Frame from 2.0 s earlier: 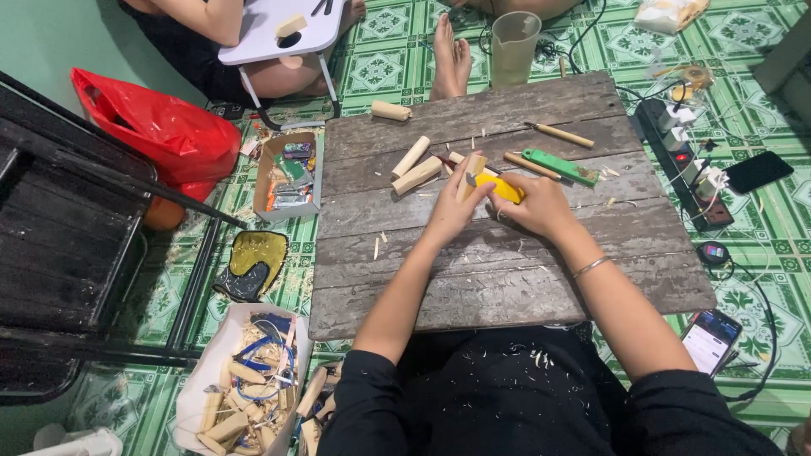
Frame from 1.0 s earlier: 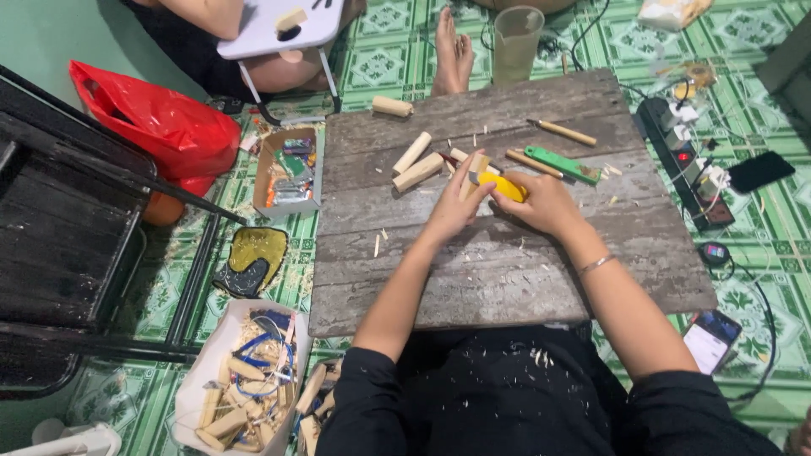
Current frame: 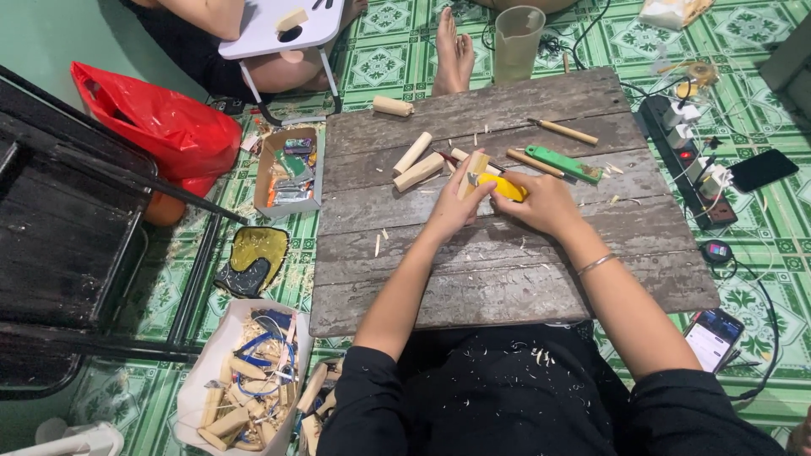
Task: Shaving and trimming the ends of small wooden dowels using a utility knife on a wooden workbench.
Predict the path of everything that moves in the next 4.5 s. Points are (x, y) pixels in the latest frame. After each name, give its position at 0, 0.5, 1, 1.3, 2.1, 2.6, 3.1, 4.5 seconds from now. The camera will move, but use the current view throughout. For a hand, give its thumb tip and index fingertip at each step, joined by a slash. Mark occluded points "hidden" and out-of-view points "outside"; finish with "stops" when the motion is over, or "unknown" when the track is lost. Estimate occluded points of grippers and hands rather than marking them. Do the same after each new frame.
left hand: (495, 182)/(481, 146) (498, 201)/(476, 145) (496, 186)/(481, 145) (500, 190)/(486, 149) (494, 189)/(478, 147) (493, 180)/(469, 143) (496, 186)/(478, 144) (495, 187)/(482, 151)

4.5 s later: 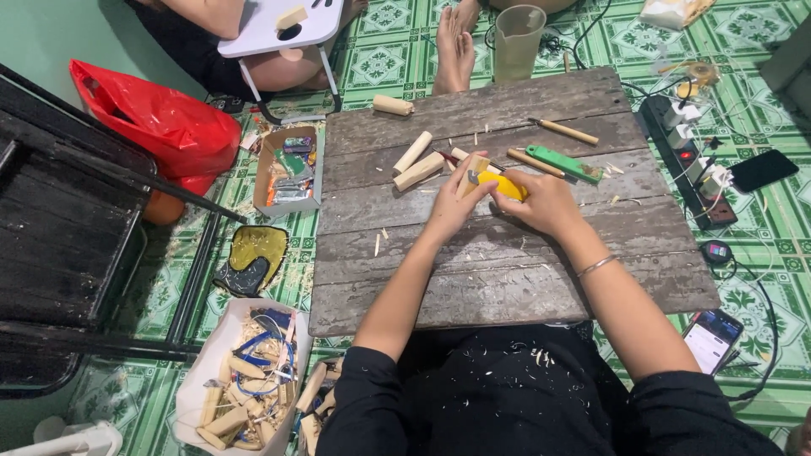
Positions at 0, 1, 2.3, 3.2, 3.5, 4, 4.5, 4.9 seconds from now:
yellow utility knife: (502, 185) (500, 182) (502, 182) (516, 177) (494, 193) (529, 162) stops
pale wooden dowel: (471, 177) (466, 175) (471, 180) (475, 176) (473, 173) (461, 171) (478, 174) (493, 200)
left hand: (496, 187)/(483, 151) (491, 186)/(472, 149) (492, 185)/(481, 151) (495, 199)/(470, 144) (497, 205)/(461, 141) (488, 181)/(448, 146) (487, 182)/(472, 167) (503, 201)/(498, 180)
right hand: (497, 196)/(503, 179) (495, 191)/(500, 176) (502, 192)/(505, 176) (487, 208)/(497, 186) (473, 218)/(477, 207) (514, 167)/(512, 155) (501, 162)/(495, 170) (504, 177)/(500, 169)

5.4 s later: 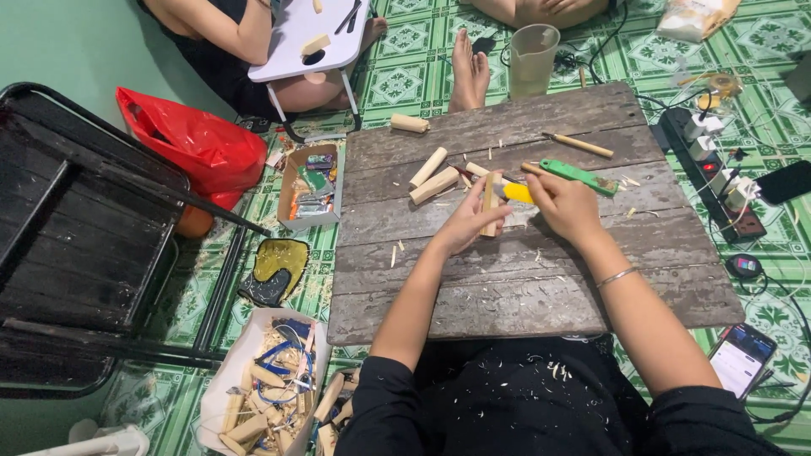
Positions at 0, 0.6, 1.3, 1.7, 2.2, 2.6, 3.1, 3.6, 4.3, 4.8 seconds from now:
right hand: (521, 179)/(533, 203) (528, 184)/(537, 205) (530, 187)/(538, 209) (533, 183)/(541, 207) (532, 187)/(541, 208) (537, 183)/(544, 208) (529, 187)/(540, 209) (532, 184)/(543, 210) stops

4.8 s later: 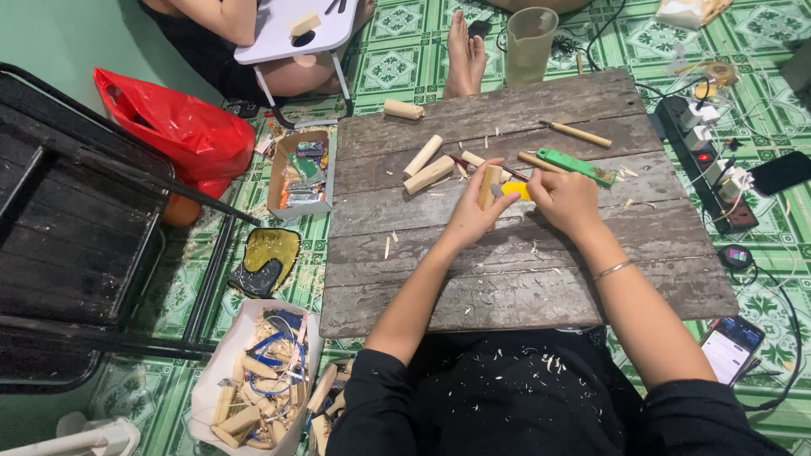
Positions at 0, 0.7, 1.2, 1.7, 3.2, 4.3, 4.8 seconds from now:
yellow utility knife: (518, 190) (515, 180) (517, 192) (516, 191) (513, 197) (516, 175) (548, 164)
left hand: (519, 194)/(500, 157) (513, 179)/(492, 165) (516, 202)/(503, 163) (520, 200)/(501, 164) (518, 204)/(490, 151) (519, 183)/(494, 165) (483, 169)/(477, 155)
right hand: (533, 174)/(540, 199) (531, 169)/(536, 202) (529, 175)/(539, 201) (531, 174)/(540, 201) (524, 179)/(537, 204) (528, 163)/(535, 195) (517, 176)/(523, 177)

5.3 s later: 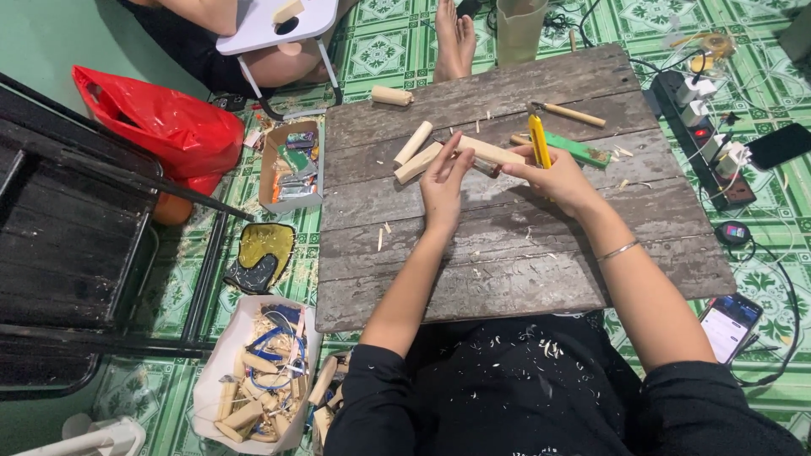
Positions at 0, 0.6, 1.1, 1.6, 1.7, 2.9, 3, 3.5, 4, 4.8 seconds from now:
yellow utility knife: (540, 143) (553, 136) (571, 130) (561, 138) (561, 138) (548, 142) (550, 130) (508, 174) (502, 177) (508, 173)
pale wooden dowel: (492, 155) (501, 151) (529, 155) (535, 157) (536, 156) (485, 162) (474, 161) (474, 166) stops
left hand: (469, 152)/(456, 131) (452, 150)/(445, 138) (479, 160)/(481, 154) (491, 168)/(495, 170) (487, 164)/(497, 169) (478, 157)/(476, 146) (472, 155)/(472, 143) (497, 183)/(489, 143) (504, 187)/(492, 166) (488, 174)/(478, 138)
right hand: (502, 170)/(511, 154) (515, 162)/(512, 141) (547, 151)/(527, 127) (551, 151)/(522, 142) (552, 147)/(520, 139) (523, 154)/(511, 146) (533, 136)/(516, 141) (494, 184)/(511, 168) (495, 182)/(510, 170) (499, 179)/(503, 165)

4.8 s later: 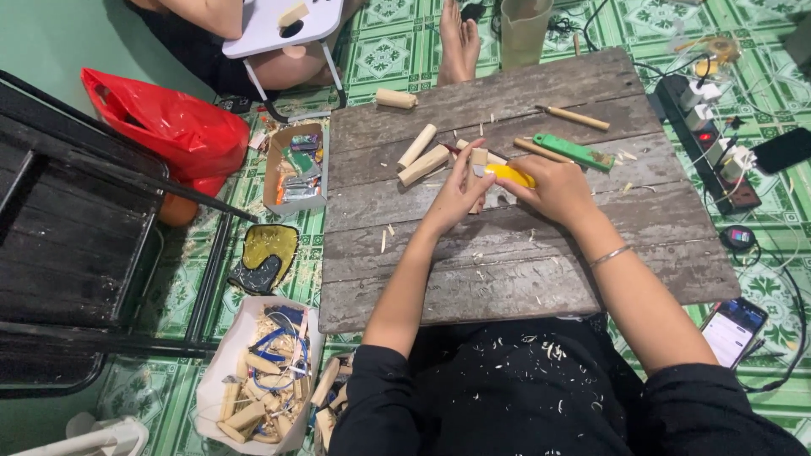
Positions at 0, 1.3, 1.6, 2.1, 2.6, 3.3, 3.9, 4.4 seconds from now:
yellow utility knife: (512, 176) (526, 161) (517, 175) stops
right hand: (502, 182)/(507, 168) (515, 165)/(525, 153) (505, 180)/(512, 166) (505, 180)/(507, 168) (503, 181)/(507, 167) (503, 183)/(509, 168) (506, 182)/(511, 168) (504, 175)/(510, 162)

